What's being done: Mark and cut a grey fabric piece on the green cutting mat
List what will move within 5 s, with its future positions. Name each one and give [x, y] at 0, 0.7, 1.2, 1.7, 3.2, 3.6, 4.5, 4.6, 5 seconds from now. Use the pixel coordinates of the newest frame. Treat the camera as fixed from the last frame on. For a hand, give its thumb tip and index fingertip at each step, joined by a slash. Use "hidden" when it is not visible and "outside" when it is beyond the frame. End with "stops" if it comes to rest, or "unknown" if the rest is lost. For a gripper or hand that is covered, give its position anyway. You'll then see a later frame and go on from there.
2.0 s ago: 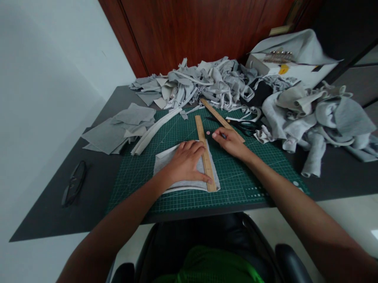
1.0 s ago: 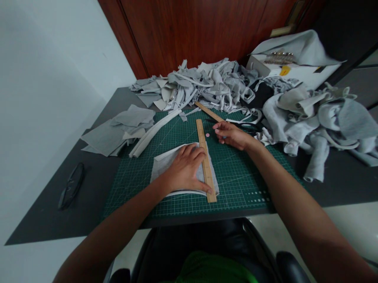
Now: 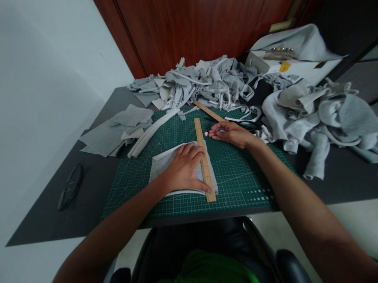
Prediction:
light blue tailor's chalk: [221, 131] [222, 131] [222, 132] [221, 132] [214, 166] [215, 160] [212, 163] stops
right hand: [215, 138]/[214, 130] [215, 139]/[214, 128] [215, 140]/[214, 129] [216, 137]/[214, 127] [211, 170]/[211, 165] [213, 163]/[211, 157] [211, 169]/[212, 163] [211, 168]/[210, 160] [212, 172]/[212, 164]

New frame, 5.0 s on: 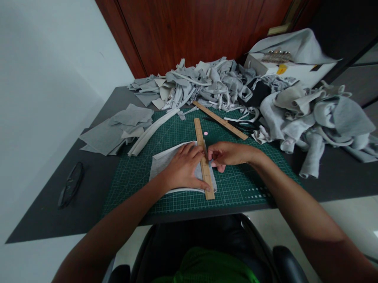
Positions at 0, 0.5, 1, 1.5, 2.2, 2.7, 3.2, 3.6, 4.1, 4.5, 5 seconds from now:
light blue tailor's chalk: [211, 164] [214, 177] [213, 163] [209, 138] [206, 139] [206, 138] [206, 140] [207, 148] [206, 145] [206, 146] [209, 151]
right hand: [211, 170]/[211, 163] [216, 182]/[213, 175] [213, 169]/[213, 162] [207, 140]/[209, 137] [204, 140]/[206, 139] [205, 139]/[204, 137] [204, 140]/[205, 142] [205, 149]/[207, 149] [206, 144]/[207, 145] [206, 147]/[205, 148] [210, 152]/[209, 148]

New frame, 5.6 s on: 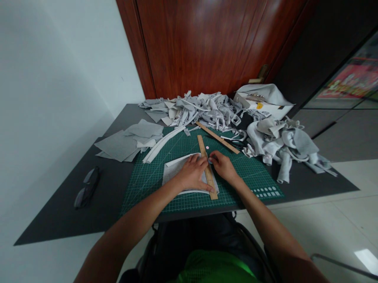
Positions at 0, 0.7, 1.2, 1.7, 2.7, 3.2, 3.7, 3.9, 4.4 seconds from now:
wooden ruler: [207, 166] [207, 165] [206, 165] [207, 166] [204, 165] [194, 161] [190, 158] [189, 155] [189, 153]
light blue tailor's chalk: [210, 160] [209, 159] [212, 171] [217, 192] [236, 135] [234, 138] hidden hidden hidden
left hand: [215, 193]/[210, 163] [215, 193]/[209, 165] [214, 193]/[209, 167] [214, 192]/[211, 164] [214, 183]/[208, 168] [201, 165]/[200, 163] [194, 162]/[195, 155] [189, 159]/[190, 153] [187, 158]/[185, 158]
right hand: [211, 158]/[209, 158] [210, 158]/[207, 162] [215, 171]/[212, 177] [223, 193]/[215, 197] [238, 135]/[235, 134] [235, 136]/[233, 136] [234, 147]/[230, 141] stops

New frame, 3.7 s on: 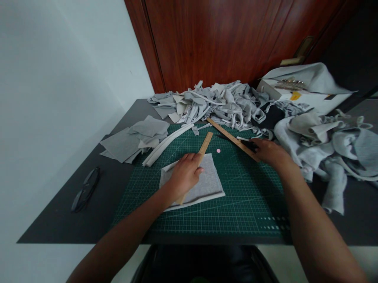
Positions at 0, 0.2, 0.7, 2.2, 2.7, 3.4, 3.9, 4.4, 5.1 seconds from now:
wooden ruler: [196, 164] [194, 159] [195, 157] [177, 149] stops
folded grey fabric piece: [191, 181] [191, 181] [191, 181] [189, 184] [190, 179] [179, 211] [180, 219] [187, 224] [189, 228]
black scissors: [250, 145] [251, 146] [252, 147] [236, 143] [243, 144] [205, 179] [239, 252] outside outside
left hand: [200, 169]/[202, 160] [195, 164]/[197, 156] [193, 162]/[191, 162] [221, 199]/[212, 171] [222, 197]/[212, 165] [220, 232]/[205, 182] [221, 240]/[207, 216] [220, 241]/[216, 232] [218, 256]/[226, 246]
right hand: [254, 151]/[249, 142] [253, 152]/[246, 141] [252, 154]/[248, 142] [238, 133]/[239, 139] [244, 130]/[244, 137] [208, 182]/[203, 172] [248, 281]/[234, 238] outside outside

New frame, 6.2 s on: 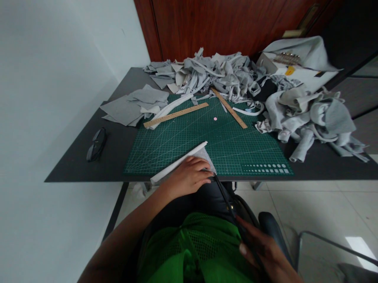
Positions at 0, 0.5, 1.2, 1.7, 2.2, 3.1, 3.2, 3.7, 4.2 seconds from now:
black scissors: [233, 211] [233, 212] [234, 212] [234, 212] [234, 211] [233, 211] [233, 209] [230, 201] [229, 198]
right hand: [238, 242]/[227, 217] [237, 243]/[227, 216] [239, 243]/[232, 215] [238, 242]/[228, 218] [239, 241]/[230, 214] [237, 240]/[226, 216] [237, 240]/[225, 215] [230, 227]/[222, 203] [232, 223]/[224, 203]

